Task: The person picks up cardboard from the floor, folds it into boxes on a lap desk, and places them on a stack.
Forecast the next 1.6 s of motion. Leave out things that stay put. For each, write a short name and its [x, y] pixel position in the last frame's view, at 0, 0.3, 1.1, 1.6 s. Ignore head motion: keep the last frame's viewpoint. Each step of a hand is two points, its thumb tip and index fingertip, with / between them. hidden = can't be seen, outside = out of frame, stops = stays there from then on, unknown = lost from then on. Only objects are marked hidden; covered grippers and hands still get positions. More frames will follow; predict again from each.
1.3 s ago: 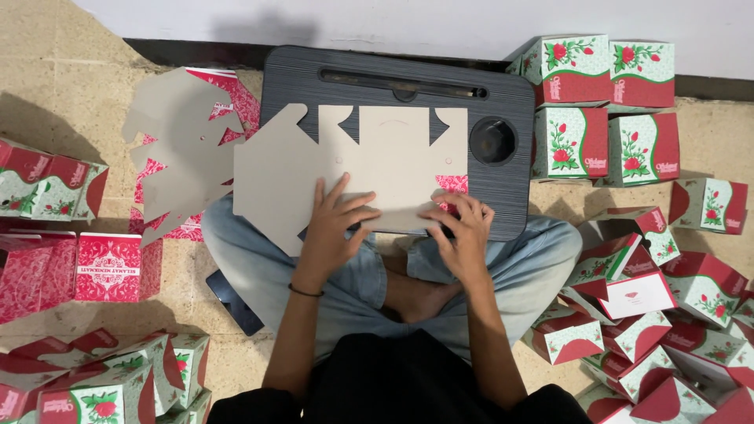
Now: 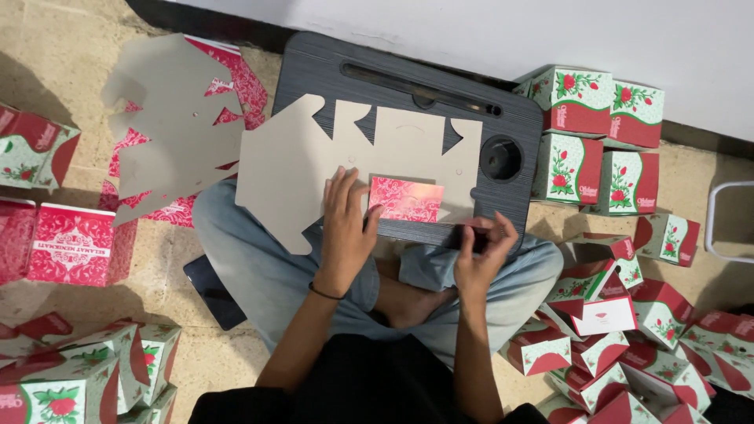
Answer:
flat die-cut cardboard box blank with pink print: [357, 174] [399, 182] [445, 198] [439, 178]
left hand: [384, 207]/[370, 188] [393, 232]/[398, 214] [426, 250]/[423, 241] [422, 223]/[406, 217]
right hand: [469, 227]/[501, 214] [510, 230]/[538, 230] [500, 247]/[499, 243] [448, 230]/[453, 224]

